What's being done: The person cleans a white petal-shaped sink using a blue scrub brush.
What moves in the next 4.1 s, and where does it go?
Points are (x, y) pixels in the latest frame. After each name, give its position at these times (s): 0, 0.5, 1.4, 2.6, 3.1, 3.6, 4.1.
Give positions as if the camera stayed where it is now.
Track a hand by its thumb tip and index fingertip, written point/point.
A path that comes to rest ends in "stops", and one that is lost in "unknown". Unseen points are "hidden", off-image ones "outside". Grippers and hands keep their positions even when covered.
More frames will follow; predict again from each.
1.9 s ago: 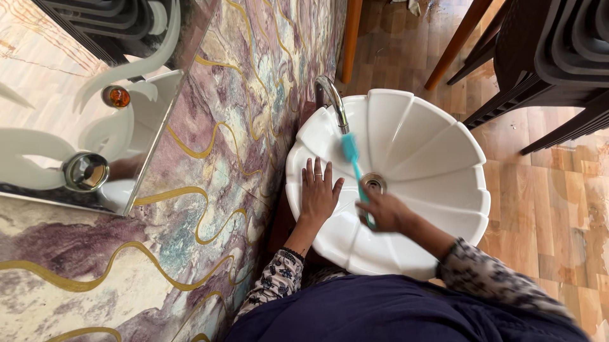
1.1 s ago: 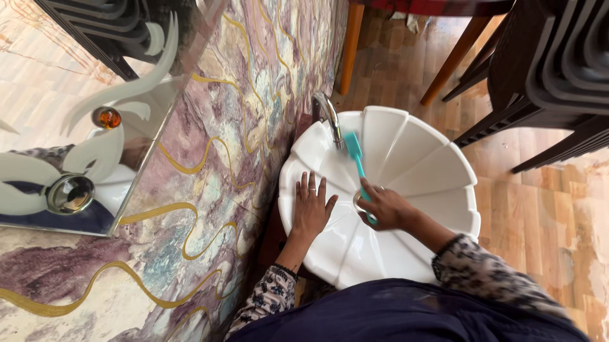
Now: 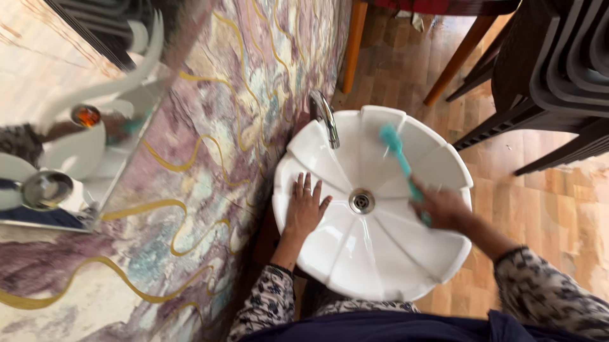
turquoise scrub brush: (405, 170) (392, 226) (366, 244) (328, 206) (335, 235) (356, 189) (359, 230)
left hand: (331, 198)/(318, 181) (332, 197)/(319, 180) (332, 196)/(320, 180) (303, 184)/(302, 169) (305, 186)/(303, 171) (306, 189)/(304, 174) (313, 189)/(308, 174)
right hand: (414, 221)/(407, 211) (411, 263)/(405, 258) (373, 275)/(378, 272) (348, 245)/(334, 236) (359, 230)/(346, 218) (372, 227)/(358, 217) (373, 266)/(359, 255)

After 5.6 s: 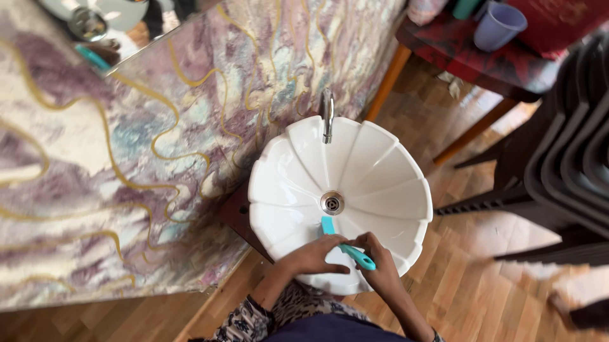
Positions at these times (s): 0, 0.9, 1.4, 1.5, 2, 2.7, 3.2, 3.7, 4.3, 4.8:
turquoise scrub brush: (344, 245) (348, 266) (337, 236) (340, 232) (360, 248) (350, 226) (351, 222) (367, 224) (368, 232) (357, 221)
left hand: (345, 272)/(347, 244) (372, 284)/(377, 276) (351, 260)/(352, 253) (349, 255)/(351, 248) (377, 264)/(375, 260) (359, 240)/(356, 234) (360, 238)/(355, 231) (375, 228)/(372, 225) (381, 231)/(376, 230) (373, 233)/(369, 229)
right hand: (355, 253)/(359, 244) (359, 290)/(341, 267) (336, 267)/(327, 251) (336, 261)/(328, 248) (383, 275)/(366, 264) (365, 251)/(352, 241) (358, 246)/(346, 237) (387, 231)/(370, 229) (398, 233)/(379, 232) (379, 236)/(360, 230)

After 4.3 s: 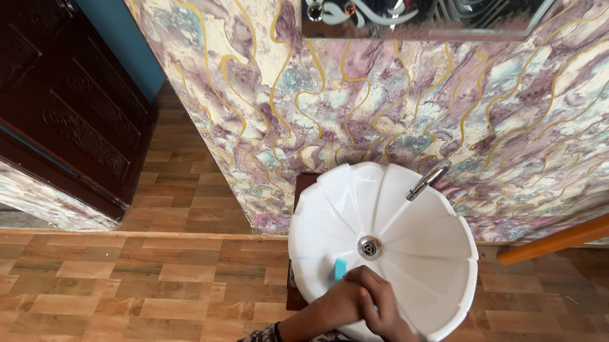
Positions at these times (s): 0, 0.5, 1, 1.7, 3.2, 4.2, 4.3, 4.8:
turquoise scrub brush: (353, 283) (354, 268) (361, 258) (359, 255) (359, 273) (354, 247) (358, 233) (382, 234)
left hand: (371, 304)/(369, 301) (362, 297)/(364, 293) (376, 285)/(380, 279) (365, 288)/(371, 278) (374, 302)/(377, 296) (345, 278)/(357, 265) (343, 264)/(354, 240) (340, 243)/(347, 227)
right hand: (361, 293)/(350, 279) (348, 283)/(341, 265) (354, 272)/(349, 255) (346, 275)/(344, 253) (354, 286)/(353, 263) (318, 271)/(324, 248) (335, 257)/(345, 237) (389, 265)/(395, 256)

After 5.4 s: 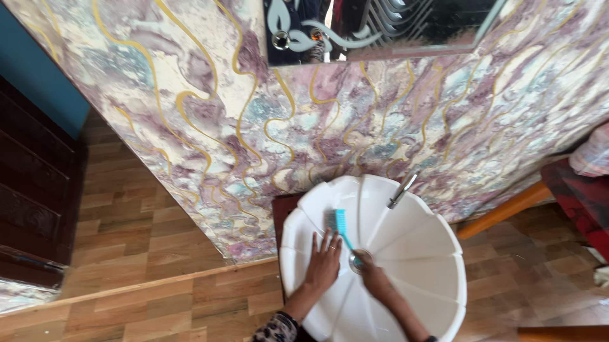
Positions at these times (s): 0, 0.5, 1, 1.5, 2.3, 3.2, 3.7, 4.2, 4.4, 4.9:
turquoise scrub brush: (350, 247) (350, 246) (349, 235) (351, 246) (367, 247) (343, 246) (360, 251) (337, 269) (340, 271) (330, 267)
left hand: (334, 258)/(338, 238) (339, 258)/(341, 240) (343, 268)/(350, 247) (336, 247)/(332, 221) (335, 261)/(339, 236) (338, 251)/(336, 226) (335, 243)/(331, 219) (336, 252)/(338, 238) (344, 266)/(336, 258) (342, 256)/(326, 262)
right hand: (362, 265)/(360, 254) (365, 260)/(358, 246) (355, 257)/(354, 245) (358, 263)/(363, 249) (358, 254)/(366, 239) (347, 259)/(346, 242) (355, 267)/(356, 253) (339, 275)/(334, 261) (356, 275)/(351, 267) (330, 284)/(333, 275)

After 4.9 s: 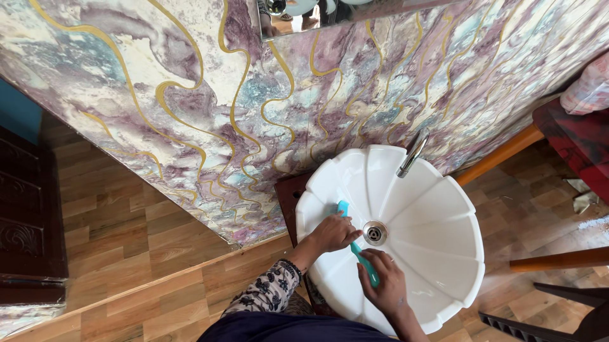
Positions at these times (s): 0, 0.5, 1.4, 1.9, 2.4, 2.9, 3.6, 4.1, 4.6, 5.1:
turquoise scrub brush: (354, 246) (366, 247) (344, 268) (344, 258) (368, 245) (359, 257) (385, 251) (393, 269) (390, 257) (390, 257)
left hand: (363, 232)/(345, 239) (360, 236)/(355, 230) (358, 225)/(354, 217) (356, 226)/(351, 220) (358, 225)/(353, 220) (355, 256)/(362, 228) (391, 262)/(388, 257) (411, 286)/(409, 271) (407, 279)/(406, 272) (404, 280)/(400, 278)
right hand: (361, 265)/(362, 255) (383, 250)/(377, 248) (346, 281)/(349, 280) (340, 263)/(342, 260) (354, 257)/(360, 263) (353, 266)/(357, 262) (379, 263)/(379, 267) (406, 289)/(387, 270) (408, 283)/(394, 270) (403, 279)/(392, 265)

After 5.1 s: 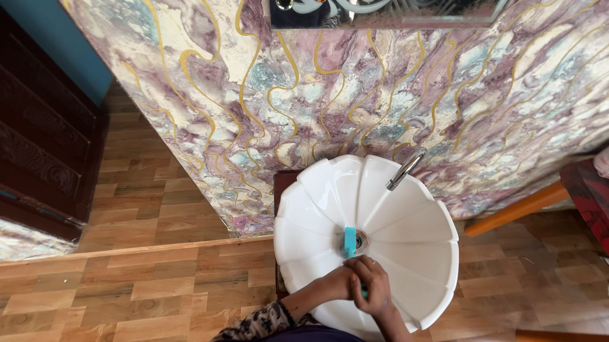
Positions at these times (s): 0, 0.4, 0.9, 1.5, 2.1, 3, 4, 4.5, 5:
turquoise scrub brush: (354, 261) (351, 259) (349, 258) (356, 257) (351, 255) (315, 256) (340, 226) (327, 225) (315, 232)
left hand: (366, 292)/(365, 289) (363, 295)/(364, 291) (360, 298)/(365, 291) (339, 260)/(358, 241) (338, 223)/(348, 210) (336, 227)/(343, 217) (337, 211)/(342, 203) (334, 199)/(336, 192) (331, 189)/(336, 183)
right hand: (352, 276)/(347, 262) (346, 273)/(344, 258) (338, 274)/(339, 257) (369, 269)/(375, 257) (347, 269)/(357, 266) (304, 266)/(312, 262) (314, 245)/(320, 244) (317, 241)/(321, 238) (304, 249)/(307, 245)

